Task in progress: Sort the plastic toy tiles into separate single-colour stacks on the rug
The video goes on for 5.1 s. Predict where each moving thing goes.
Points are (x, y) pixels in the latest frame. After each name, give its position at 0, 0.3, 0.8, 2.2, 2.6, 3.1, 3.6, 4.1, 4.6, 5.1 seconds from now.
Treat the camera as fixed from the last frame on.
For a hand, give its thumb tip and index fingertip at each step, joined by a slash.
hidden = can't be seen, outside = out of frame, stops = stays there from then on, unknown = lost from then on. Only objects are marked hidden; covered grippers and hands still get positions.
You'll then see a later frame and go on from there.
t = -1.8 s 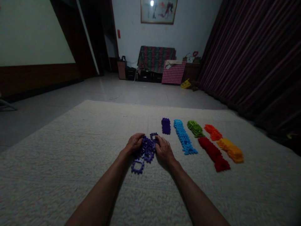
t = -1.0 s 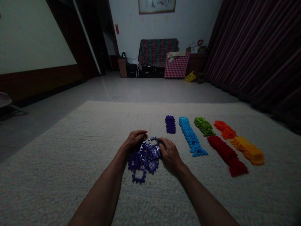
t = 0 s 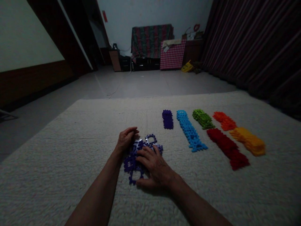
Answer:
heap of purple plastic tiles: (135, 158) (133, 158) (135, 156) (139, 156) (141, 157) stops
purple window tile: hidden hidden hidden hidden hidden hidden hidden hidden (162, 156) (166, 144)
solid purple square tile: hidden hidden hidden hidden hidden hidden hidden hidden (157, 161) (164, 154)
left hand: (137, 131)/(137, 128) (137, 131)/(137, 128) (138, 132)/(138, 129) (140, 133)/(140, 129) (144, 136)/(146, 132) (145, 131)/(145, 129) (148, 132)/(150, 131) (147, 129)/(148, 128) (145, 126)/(145, 125) (145, 127)/(145, 125)
right hand: (137, 186)/(135, 160) (137, 190)/(134, 160) (141, 180)/(137, 159) (150, 152)/(154, 138) (152, 151)/(153, 142) (156, 150)/(154, 146) (157, 154)/(153, 147) (159, 149)/(156, 149) (167, 164)/(154, 153) unknown

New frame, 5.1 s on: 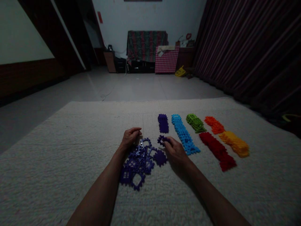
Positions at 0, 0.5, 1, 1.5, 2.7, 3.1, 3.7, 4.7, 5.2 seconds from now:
heap of purple plastic tiles: (138, 163) (138, 163) (138, 163) (138, 163) (138, 163) (139, 162) (146, 157) (144, 160) (144, 160)
purple window tile: (162, 148) (165, 139) (164, 130) (164, 129) hidden hidden hidden hidden hidden
purple open-frame tile: (146, 144) (146, 144) (146, 144) (146, 144) (156, 137) (163, 149) (153, 148) (167, 148) (166, 150)
solid purple square tile: (160, 158) (160, 158) (160, 158) (160, 158) (160, 158) (158, 159) hidden (156, 151) (156, 151)

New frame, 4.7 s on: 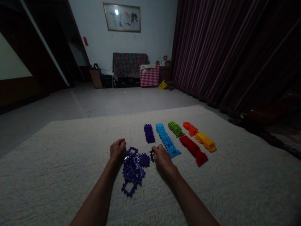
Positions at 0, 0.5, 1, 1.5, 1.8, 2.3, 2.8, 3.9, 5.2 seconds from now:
purple open-frame tile: (153, 155) (152, 156) (152, 156) (153, 148) (152, 144) (151, 139) (150, 139) hidden hidden
solid purple square tile: (144, 161) (144, 161) (144, 161) (144, 161) (144, 161) (144, 161) (144, 161) (144, 159) (151, 141)
right hand: (157, 153)/(152, 150) (150, 155)/(151, 153) (153, 158)/(151, 151) (151, 152)/(153, 141) (150, 146)/(153, 136) (149, 141)/(152, 132) (149, 141)/(152, 132) (145, 164)/(140, 155) (149, 144)/(152, 135)

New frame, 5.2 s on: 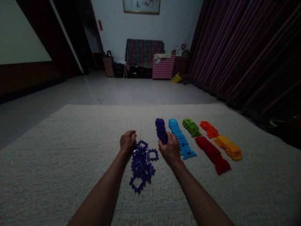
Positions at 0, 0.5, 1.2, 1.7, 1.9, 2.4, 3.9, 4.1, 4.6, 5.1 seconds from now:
heap of purple plastic tiles: (142, 165) (142, 165) (142, 165) (143, 164) (143, 167) (144, 173) stops
purple open-frame tile: (152, 155) (152, 155) (152, 155) (153, 154) (153, 155) (154, 153) (158, 151) (162, 149) (165, 138) (165, 139)
left hand: (134, 134)/(136, 132) (134, 134)/(136, 132) (134, 134)/(136, 132) (140, 146)/(144, 142) (140, 149)/(146, 145) (151, 158)/(151, 145) (144, 151)/(148, 145) stops
right hand: (161, 140)/(165, 131) (161, 139)/(165, 131) (162, 140)/(163, 132) (155, 157)/(153, 150) (156, 159)/(153, 147) (155, 160)/(152, 150) (156, 155)/(159, 143) (159, 152)/(163, 141) (161, 140)/(168, 131) (160, 140)/(167, 131)

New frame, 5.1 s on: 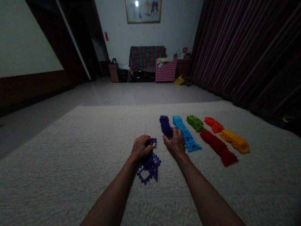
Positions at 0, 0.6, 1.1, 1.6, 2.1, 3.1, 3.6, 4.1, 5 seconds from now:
purple open-frame tile: (152, 143) (153, 142) (152, 142) (157, 144) (158, 147) (170, 135) (170, 136) (169, 136) hidden
left hand: (149, 145)/(154, 140) (147, 138)/(149, 134) (143, 138)/(147, 133) (143, 142)/(149, 136) (143, 141)/(148, 136) (143, 142)/(149, 136) (143, 142)/(149, 136) (143, 141)/(148, 135) (141, 138)/(146, 133)
right hand: (165, 135)/(171, 127) (167, 136)/(168, 128) (153, 145)/(152, 137) (160, 147)/(156, 136) (155, 148)/(160, 138) (168, 138)/(172, 127) (168, 138)/(171, 129) (167, 137)/(172, 128) (149, 180)/(145, 153)

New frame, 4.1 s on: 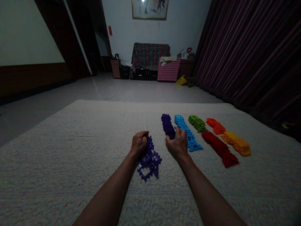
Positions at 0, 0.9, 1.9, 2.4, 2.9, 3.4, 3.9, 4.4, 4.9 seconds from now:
purple toothed tile: hidden hidden (153, 152) (169, 139) (167, 146) (173, 141) (173, 138) stops
right hand: (169, 136)/(174, 127) (150, 177)/(147, 150) (153, 150)/(150, 150) (172, 143)/(168, 138) (170, 147)/(169, 142) (170, 142)/(174, 133) (169, 137)/(176, 130) stops

